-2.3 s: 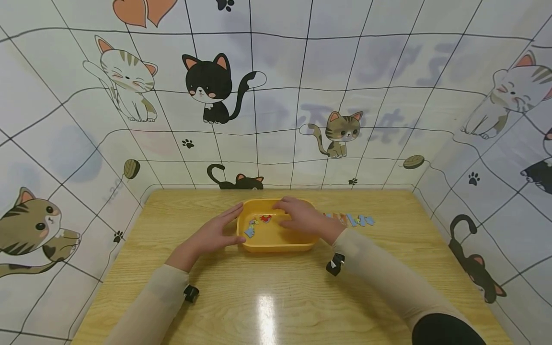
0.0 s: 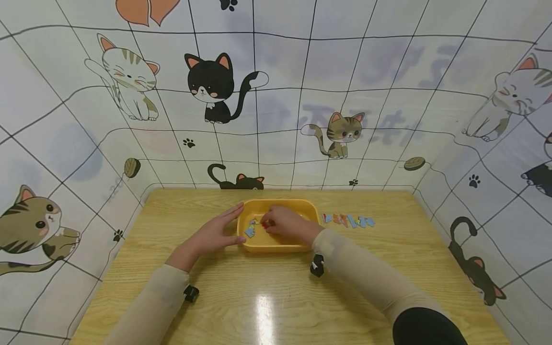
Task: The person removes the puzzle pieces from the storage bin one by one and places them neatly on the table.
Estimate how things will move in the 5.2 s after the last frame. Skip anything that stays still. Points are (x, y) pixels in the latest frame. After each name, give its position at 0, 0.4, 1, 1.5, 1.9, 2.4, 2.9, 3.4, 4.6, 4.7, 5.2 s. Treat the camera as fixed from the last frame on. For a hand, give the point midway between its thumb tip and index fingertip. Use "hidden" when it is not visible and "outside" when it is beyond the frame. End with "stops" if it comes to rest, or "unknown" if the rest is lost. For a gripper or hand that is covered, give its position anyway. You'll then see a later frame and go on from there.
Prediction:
red puzzle piece: (267, 222) (270, 223) (277, 218) (288, 214) (298, 211) (311, 208) (326, 207) (340, 207) (369, 208) (372, 208) (380, 211)
right hand: (267, 228) (269, 229) (277, 224) (288, 218) (296, 215) (310, 210) (324, 208) (339, 208) (369, 209) (371, 209) (381, 211)

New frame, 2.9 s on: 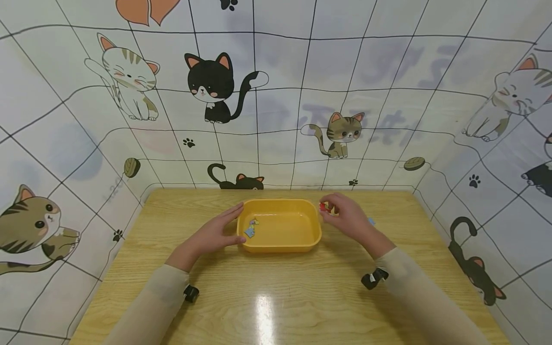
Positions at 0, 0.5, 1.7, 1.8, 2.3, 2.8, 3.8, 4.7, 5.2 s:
red puzzle piece: (326, 207) (340, 207) (369, 208) (372, 208) (380, 211) (384, 215) (381, 219) stops
right hand: (324, 209) (339, 208) (370, 209) (371, 209) (381, 212) (383, 215) (381, 220) stops

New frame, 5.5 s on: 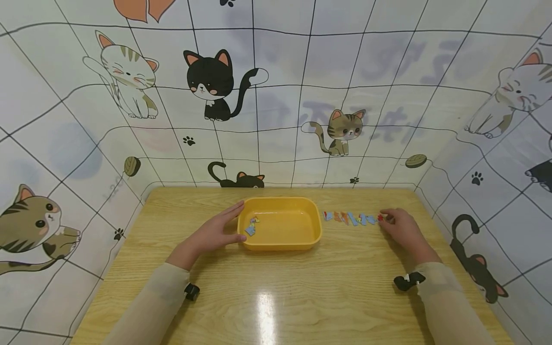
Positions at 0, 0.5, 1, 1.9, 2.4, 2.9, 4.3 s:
right hand: (383, 217) (372, 208) (334, 203) (273, 219) (261, 224) stops

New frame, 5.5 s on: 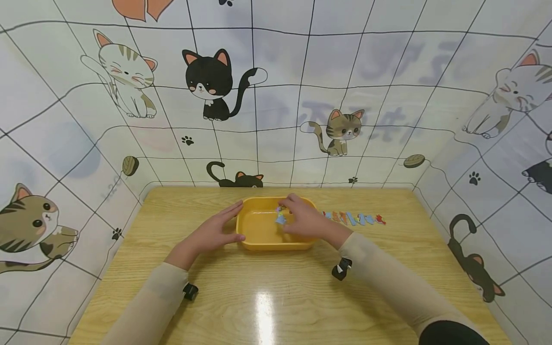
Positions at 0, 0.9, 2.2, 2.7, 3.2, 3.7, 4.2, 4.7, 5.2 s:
light blue and yellow puzzle piece: (281, 216) (302, 213) (337, 212) (350, 211) (363, 213) (374, 214) (386, 217) (393, 221) (393, 222)
right hand: (284, 215) (306, 212) (341, 210) (352, 210) (367, 211) (378, 213) (389, 216) (396, 220) (397, 223)

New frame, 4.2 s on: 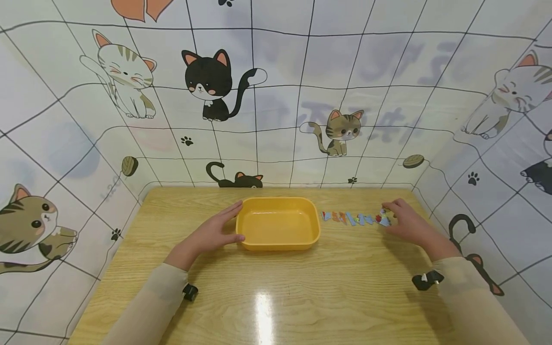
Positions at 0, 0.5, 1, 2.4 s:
right hand: (388, 216) (395, 220) stops

